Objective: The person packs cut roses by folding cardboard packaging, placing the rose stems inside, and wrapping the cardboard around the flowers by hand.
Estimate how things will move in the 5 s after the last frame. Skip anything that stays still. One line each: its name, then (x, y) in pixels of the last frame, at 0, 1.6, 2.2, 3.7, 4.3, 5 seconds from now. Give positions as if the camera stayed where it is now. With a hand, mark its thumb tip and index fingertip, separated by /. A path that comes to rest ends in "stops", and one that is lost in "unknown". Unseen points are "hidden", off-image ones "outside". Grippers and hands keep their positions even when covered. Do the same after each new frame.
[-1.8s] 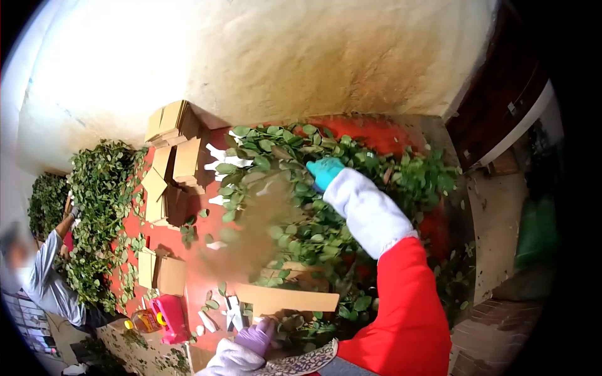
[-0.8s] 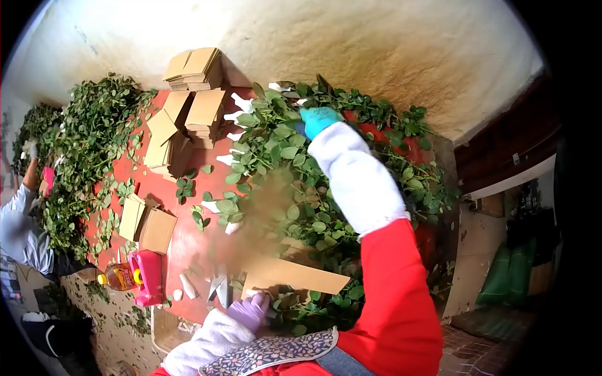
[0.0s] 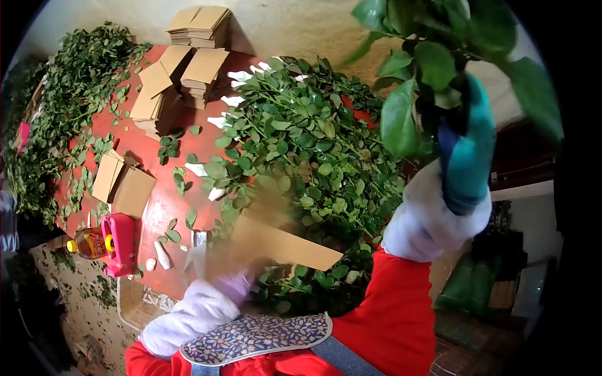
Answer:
bunch of leafy roses with netted buds: (442, 56) (297, 135) (318, 139) (315, 104) (319, 124) hidden
right hand: (432, 92)/(435, 61) (335, 159)/(328, 132) (372, 153)/(367, 132) (337, 120)/(333, 106) (343, 132)/(343, 110) (360, 211)/(362, 204)

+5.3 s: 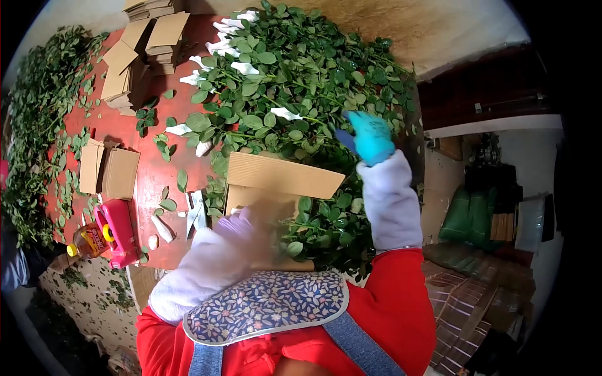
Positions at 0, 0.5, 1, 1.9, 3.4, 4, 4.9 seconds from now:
long-stemmed pink rose: (329, 126) (327, 125) (391, 183) (293, 208) (289, 204) (295, 207) hidden
left hand: (282, 241)/(287, 207) (261, 249)/(266, 214) (256, 247)/(255, 216) (235, 215)/(234, 201) (250, 235)/(253, 211) (235, 218)/(240, 196) (254, 228)/(268, 208)
right hand: (341, 132)/(346, 114) (318, 129)/(318, 120) (397, 182)/(392, 172) (293, 215)/(286, 202) (292, 219)/(283, 205) (294, 215)/(286, 204) (296, 232)/(294, 216)

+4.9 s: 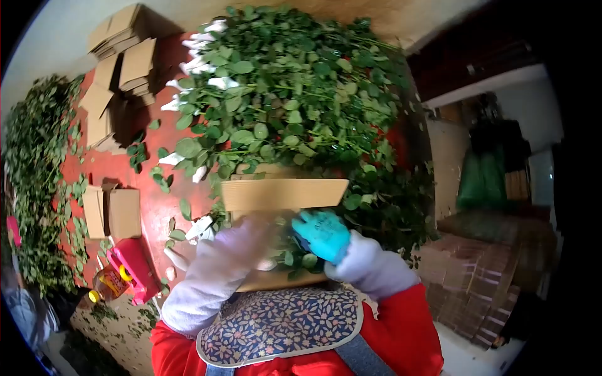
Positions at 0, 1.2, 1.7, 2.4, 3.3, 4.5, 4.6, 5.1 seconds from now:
long-stemmed pink rose: (221, 154) (485, 96) (312, 208) (319, 209) (303, 214) stops
bunch of pink roses: (299, 252) (299, 252) (299, 252) (299, 252) (288, 240) stops
white mesh bud sleeve: hidden hidden hidden hidden (255, 258) (256, 258) (258, 256) (187, 318)
left hand: (262, 243)/(271, 222) (259, 239)/(264, 215) (262, 241)/(263, 220) (247, 238)/(250, 211) (246, 235)/(241, 229) (244, 265)/(241, 255) (248, 262)/(245, 257) (181, 324)/(178, 323)
right hand: (304, 238)/(299, 223) (501, 69)/(485, 53) (343, 217)/(335, 207) (335, 212)/(332, 209) (284, 249)/(278, 236) (276, 261)/(272, 253) stops

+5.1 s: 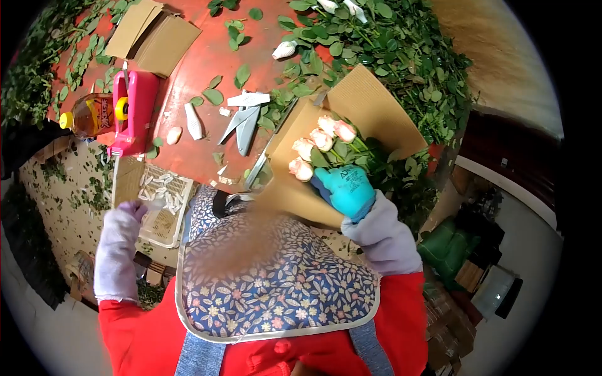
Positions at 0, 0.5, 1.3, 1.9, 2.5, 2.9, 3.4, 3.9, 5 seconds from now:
left hand: (144, 209)/(138, 206) (265, 150)/(272, 145) (280, 150)/(286, 149) (281, 148)/(284, 144) (303, 178)/(303, 169) (298, 176)/(300, 166) (301, 172)/(301, 159) (301, 171)/(311, 154) (297, 173)/(304, 159)
right hand: (318, 181)/(318, 178) (316, 180)/(324, 181) (320, 184)/(323, 179) (318, 182)/(319, 178) (322, 172)/(329, 168) (323, 174)/(320, 166) (334, 159)/(339, 148) (326, 164)/(332, 143) (341, 161)/(349, 140)

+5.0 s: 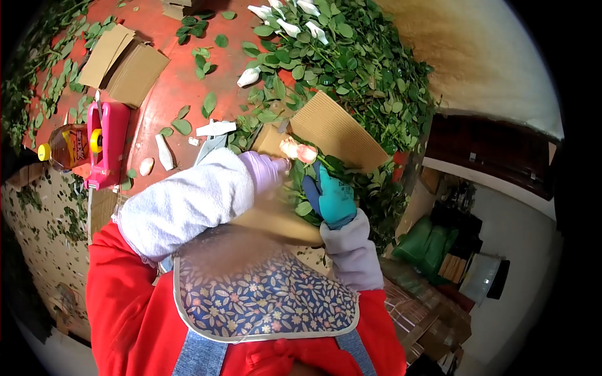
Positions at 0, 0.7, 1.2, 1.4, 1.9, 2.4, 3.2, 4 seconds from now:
long-stemmed pink rose: (339, 171) (339, 171) (339, 171) (339, 171) (332, 173) (344, 175) (343, 183) (331, 168)
bunch of pink roses: (310, 186) (305, 175) (302, 168) (311, 179) (305, 185) (300, 190) (305, 192) (297, 188)
left hand: (269, 194)/(274, 180) (270, 192)/(277, 178) (269, 181)/(267, 173) (275, 189)/(289, 175) (274, 189)/(295, 164) (277, 184)/(280, 168) (283, 186)/(290, 163) (286, 194)/(287, 164)
right hand: (308, 179)/(315, 159) (299, 158)/(287, 155) (304, 149)/(288, 148) (309, 167)/(300, 148) (303, 181)/(304, 165) (328, 186)/(330, 177) (330, 172)/(328, 168) (313, 157)/(318, 149)

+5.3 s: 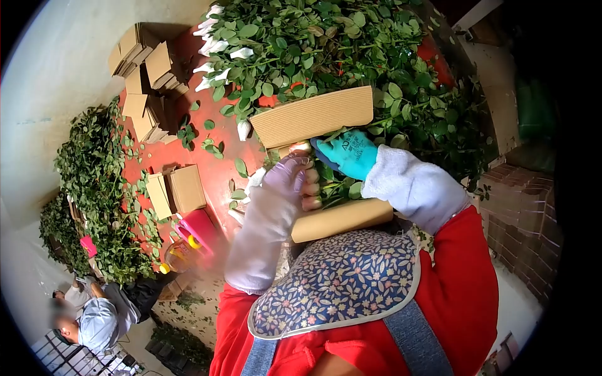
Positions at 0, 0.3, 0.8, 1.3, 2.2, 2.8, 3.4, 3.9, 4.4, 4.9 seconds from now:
corrugated cardboard wrapper: (322, 146) (322, 146) (322, 146) (322, 146) (322, 146) (322, 146) (333, 190) (323, 194) (327, 156) (308, 171)
left hand: (305, 174)/(309, 162) (304, 178)/(310, 166) (261, 205)/(263, 195) (274, 239)/(276, 233) (271, 190)/(279, 176) (270, 184)/(274, 172) (310, 170)/(312, 153) (299, 166)/(304, 152) (308, 195)/(311, 170) (213, 189)/(202, 183)
right hand: (328, 152)/(316, 135) (325, 157)/(314, 144) (316, 157)/(305, 144) (296, 148)/(292, 150) (309, 150)/(301, 134) (318, 155)/(310, 139) (383, 177)/(378, 154) (385, 199)/(379, 185) (363, 137)/(365, 131) (304, 176)/(294, 156)

